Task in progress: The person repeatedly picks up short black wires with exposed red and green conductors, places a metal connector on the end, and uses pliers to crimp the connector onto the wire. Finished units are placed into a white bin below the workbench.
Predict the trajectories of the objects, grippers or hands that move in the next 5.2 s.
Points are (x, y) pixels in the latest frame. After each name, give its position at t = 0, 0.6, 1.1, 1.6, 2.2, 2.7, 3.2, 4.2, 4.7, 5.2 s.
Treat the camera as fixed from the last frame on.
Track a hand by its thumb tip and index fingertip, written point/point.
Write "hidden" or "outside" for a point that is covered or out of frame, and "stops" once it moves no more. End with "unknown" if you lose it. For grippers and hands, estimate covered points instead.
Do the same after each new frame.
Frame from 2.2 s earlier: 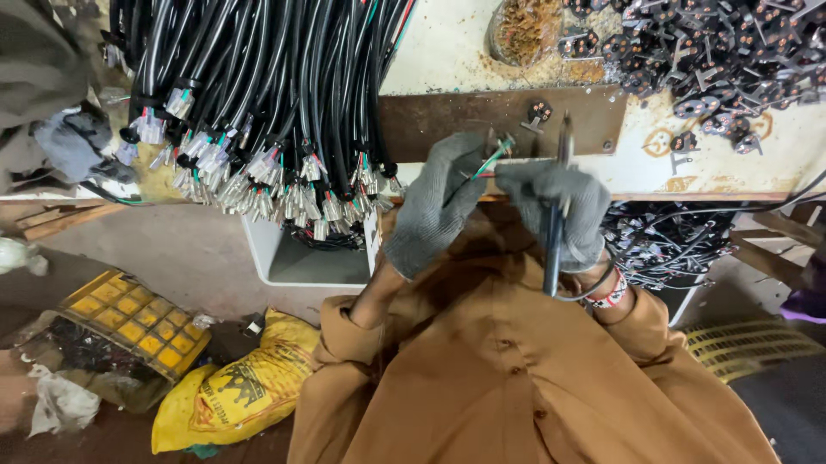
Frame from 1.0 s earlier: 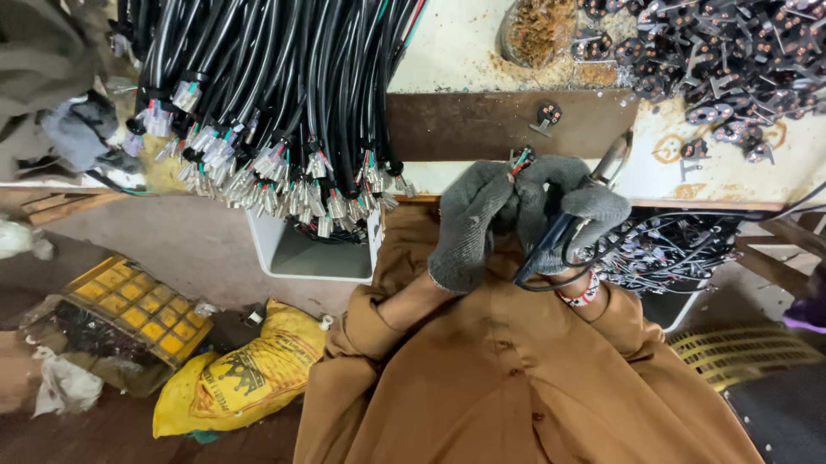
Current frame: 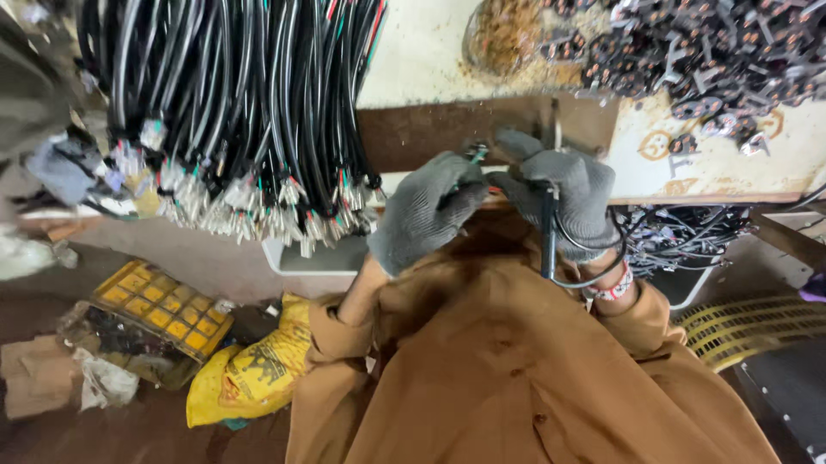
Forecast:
soldering iron with blue handle: (550, 206) (550, 194) (552, 197) (566, 223) (555, 219) (562, 228) (558, 200) (557, 208) stops
short black cable with red and green wires: (445, 193) (446, 182) (448, 180) (444, 177) (443, 181) (440, 175) (437, 168) (438, 177) (437, 179) (437, 170)
round black connector with metal tab: (479, 152) (493, 146) (502, 151) (497, 146) (494, 145) (495, 135) (496, 125) (495, 137) (489, 137) (486, 126)
left hand: (486, 185)/(485, 175) (485, 162)/(484, 156) (491, 157)/(489, 146) (488, 155)/(488, 141) (491, 157)/(490, 144) (489, 151)/(490, 137) (489, 139)/(487, 133) (489, 147)/(488, 137) (487, 153)/(487, 137) (487, 154)/(483, 140)
right hand: (498, 170)/(535, 162) (505, 170)/(536, 162) (496, 166)/(537, 160) (541, 191)/(546, 180) (527, 196)/(537, 184) (523, 200)/(532, 181) (525, 184)/(533, 170) (529, 185)/(534, 174) (532, 172)/(539, 172) (524, 182)/(534, 174)

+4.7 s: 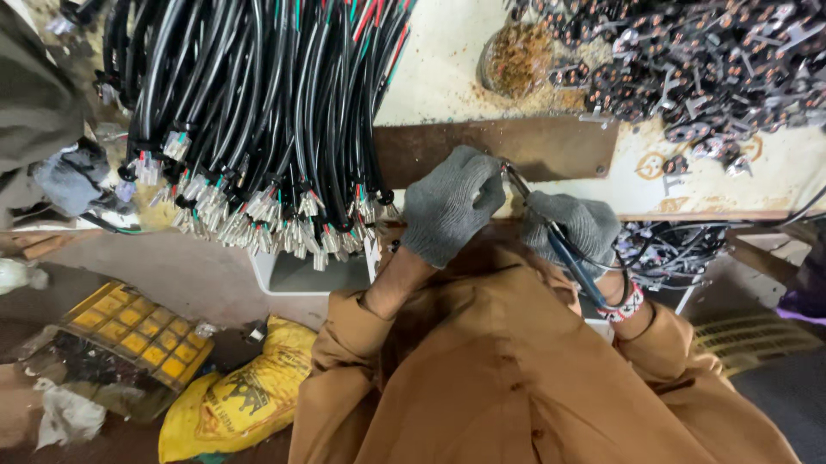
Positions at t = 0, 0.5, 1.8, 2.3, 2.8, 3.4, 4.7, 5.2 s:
soldering iron with blue handle: (555, 235) (561, 232) (630, 149) (518, 238) (601, 240) (540, 201) (617, 191) (616, 191)
short black cable with red and green wires: (449, 204) (449, 195) (429, 208) (431, 202) (439, 212) (443, 203) hidden hidden
round black connector with metal tab: (503, 166) (502, 159) (476, 169) (478, 164) (499, 176) hidden hidden hidden
round black connector with metal tab: hidden hidden hidden (547, 149) (551, 132) stops
left hand: (497, 180)/(498, 165) (498, 181)/(496, 168) (472, 177)/(471, 174) (470, 168)/(469, 172) (490, 180)/(487, 175) (502, 184)/(492, 170) (296, 115)/(262, 99) (196, 130)/(161, 85)
right hand: (539, 199)/(545, 198) (531, 208)/(542, 201) (593, 90)/(623, 91) (537, 198)/(528, 189) (569, 202)/(572, 203) (524, 174)/(545, 154) (593, 141)/(596, 126) (597, 132)/(576, 144)

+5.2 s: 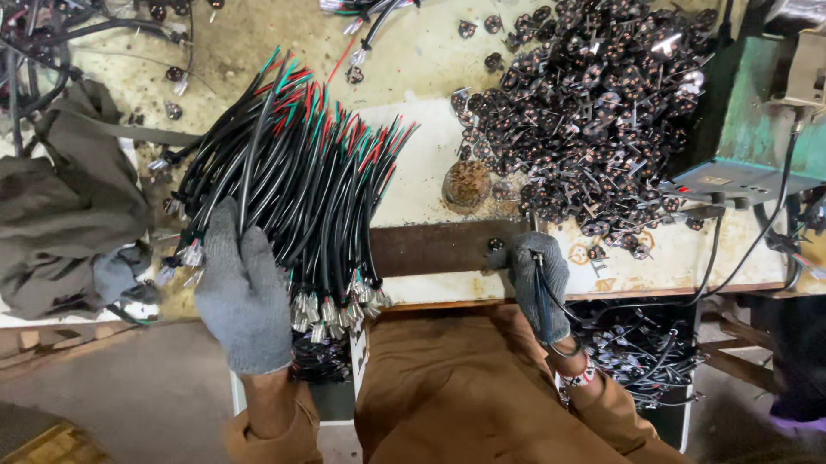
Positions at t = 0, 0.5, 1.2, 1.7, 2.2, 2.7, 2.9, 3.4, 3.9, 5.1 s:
soldering iron with blue handle: (539, 284) (499, 308) (511, 297) (515, 296) (528, 303) (512, 313) (506, 317) (511, 303) (510, 304) (508, 292)
short black cable with red and green wires: (249, 174) (418, 308) (431, 298) (433, 296) (437, 289) (428, 304) (423, 299) (427, 305) (428, 305) (413, 232)
left hand: (253, 243)/(238, 218) (443, 307)/(443, 304) (447, 291)/(441, 282) (443, 289)/(444, 281) (454, 291)/(449, 280) (443, 295)/(446, 290) (439, 293)/(440, 286) (445, 301)/(445, 295) (447, 301)/(445, 295) (449, 203)/(437, 197)
right hand: (516, 244)/(506, 254) (468, 288)/(486, 275) (463, 290)/(491, 269) (465, 285)/(495, 269) (472, 284)/(507, 275) (463, 298)/(491, 278) (454, 304)/(476, 282) (459, 296)/(480, 270) (460, 299)/(478, 276) (475, 263)/(500, 258)

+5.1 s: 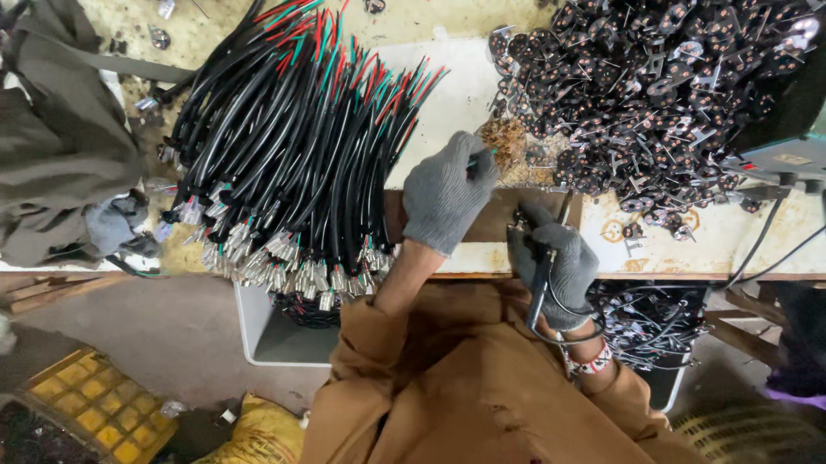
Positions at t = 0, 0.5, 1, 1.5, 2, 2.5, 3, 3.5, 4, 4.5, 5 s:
soldering iron with blue handle: (546, 268) (547, 254) (540, 261) (529, 257) (552, 281) (538, 279) (549, 270) (550, 270) (547, 277) (553, 286) (540, 278)
short black cable with red and green wires: (445, 191) (437, 238) (447, 239) (451, 240) (452, 240) (451, 234) (449, 237) (451, 236) (454, 236) (453, 244) (449, 246)
round black connector with metal tab: (520, 222) (511, 213) (503, 217) (488, 221) (480, 217) stops
left hand: (491, 159)/(478, 151) (464, 231)/(461, 227) (468, 233)/(463, 227) (472, 229)/(468, 223) stops
right hand: (511, 231)/(544, 229) (505, 228)/(539, 223) (519, 228)/(531, 225) (486, 230)/(519, 221) (522, 258)/(529, 233) (518, 257)/(522, 249) (528, 261)/(534, 230) (531, 258)/(530, 230) (524, 264)/(528, 237) (533, 256)/(541, 250) (516, 258)/(523, 250)

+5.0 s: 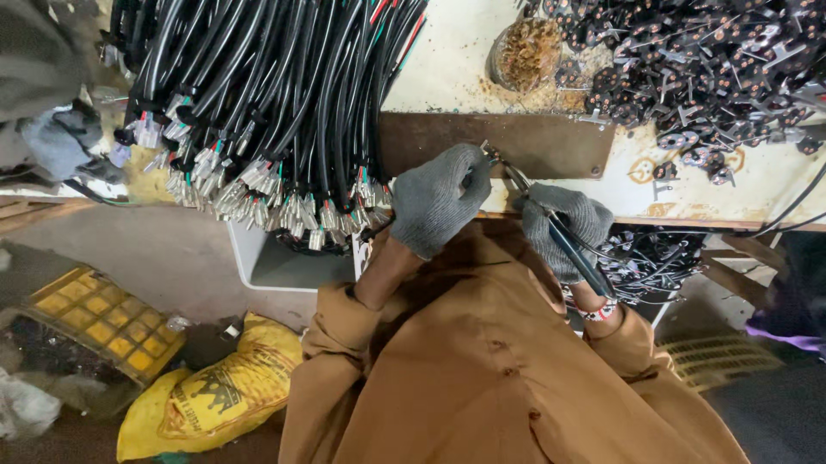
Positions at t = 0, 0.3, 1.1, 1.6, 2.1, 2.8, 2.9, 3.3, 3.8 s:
right hand: (529, 202)/(539, 193) (523, 206)/(532, 195) (519, 213)/(532, 200) (525, 212)/(536, 200) (521, 208)/(533, 202) stops

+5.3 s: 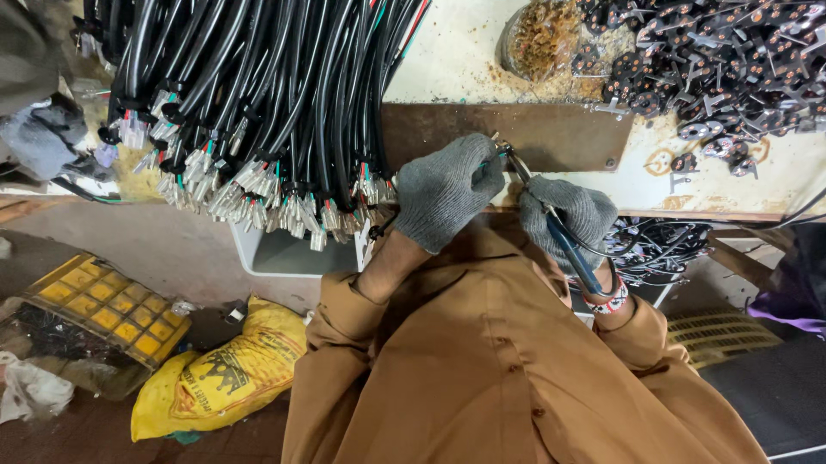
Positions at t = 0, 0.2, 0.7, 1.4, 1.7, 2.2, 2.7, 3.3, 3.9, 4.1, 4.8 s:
soldering iron with blue handle: (556, 224) (557, 222) (603, 201) (773, 172) (737, 116) (708, 127) (615, 204) (600, 229) (740, 156) (751, 60) (565, 196)
short black cable with red and green wires: (454, 184) (454, 183) (455, 184) (462, 172) stops
left hand: (500, 164)/(490, 158) (500, 165)/(490, 162) (498, 166)/(486, 166) (488, 159)/(483, 158) (484, 161)/(480, 161) (481, 164)/(476, 161) (483, 164)/(478, 160) (480, 164)/(475, 161) (484, 162)/(479, 159) (484, 161)/(478, 159) (481, 155)/(475, 153)
right hand: (523, 198)/(538, 188) (525, 197)/(540, 188) (571, 197)/(571, 188) (749, 93)/(779, 110) (788, 33)/(810, 19) (736, 56)/(766, 39) (606, 131)/(623, 118) (558, 161)/(562, 162) (717, 91)/(717, 117) outside (557, 163)/(555, 146)

